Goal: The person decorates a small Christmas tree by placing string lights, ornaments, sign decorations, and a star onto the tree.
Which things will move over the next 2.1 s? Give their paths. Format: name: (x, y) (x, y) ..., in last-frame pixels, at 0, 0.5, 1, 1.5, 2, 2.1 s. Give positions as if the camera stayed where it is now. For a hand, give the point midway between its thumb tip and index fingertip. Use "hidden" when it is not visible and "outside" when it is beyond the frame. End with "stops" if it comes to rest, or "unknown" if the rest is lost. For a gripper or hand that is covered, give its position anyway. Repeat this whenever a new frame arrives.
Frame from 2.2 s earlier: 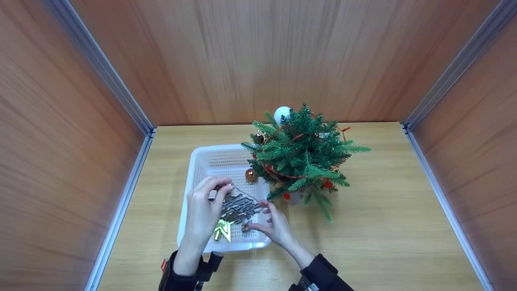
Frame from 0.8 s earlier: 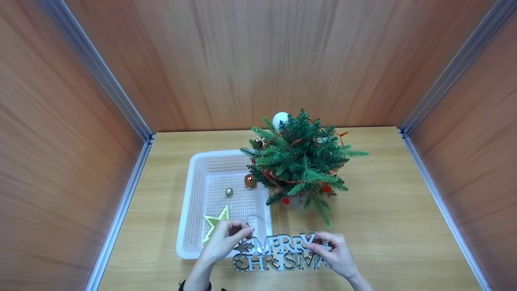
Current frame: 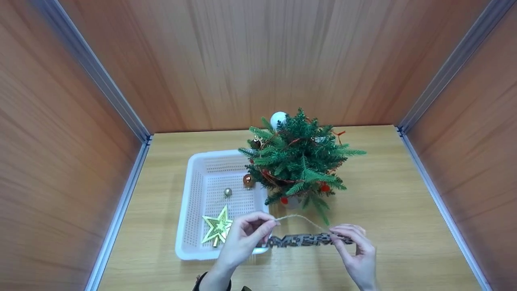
silver Merry Christmas sign: (302, 240) (299, 242) (301, 246) (308, 234) (306, 213) hidden
left hand: (272, 225) (278, 219) (266, 215) (270, 203) (269, 173) unknown
right hand: (328, 234) (322, 237) (325, 233) (351, 205) (340, 178) unknown

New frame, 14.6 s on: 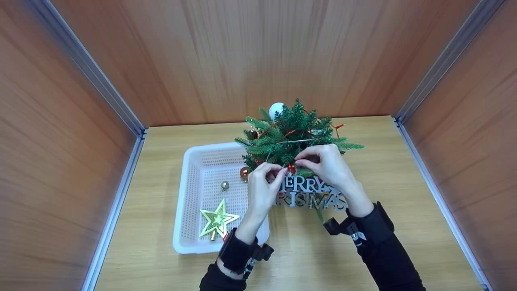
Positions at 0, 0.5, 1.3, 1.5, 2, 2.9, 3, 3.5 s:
white reindeer ornament: hidden (245, 229) (245, 229) (249, 231) (251, 232) (234, 200) (238, 202) hidden
left hand: (281, 169) (245, 172) (237, 222) (243, 228) (240, 229) (230, 208) (234, 210) unknown
right hand: (292, 161) (311, 162) (321, 181) (322, 182) (322, 183) (322, 199) (316, 205) unknown

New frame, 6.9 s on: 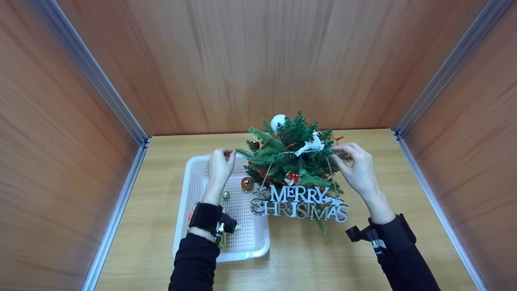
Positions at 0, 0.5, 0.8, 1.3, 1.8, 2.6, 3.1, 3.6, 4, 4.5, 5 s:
small gold ball ornament: (225, 196) hidden hidden hidden hidden (260, 204) (287, 229) (287, 236) (288, 239) (344, 236) (362, 217)

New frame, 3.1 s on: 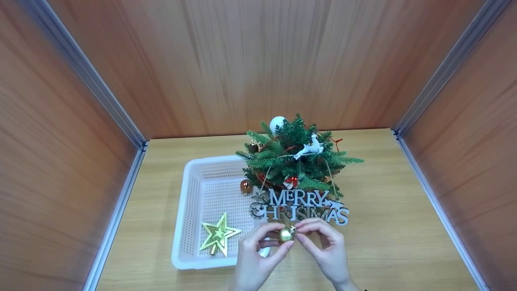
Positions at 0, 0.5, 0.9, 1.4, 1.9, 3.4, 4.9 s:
small gold ball ornament: (286, 234) (286, 242) (288, 245) (344, 241) (363, 222) hidden (355, 175)
left hand: (285, 234) (285, 241) (289, 245) (346, 240) (366, 209) (353, 169) (249, 230)
right hand: (294, 234) (294, 244) (314, 240) (342, 226) (370, 203) (357, 154) (327, 193)

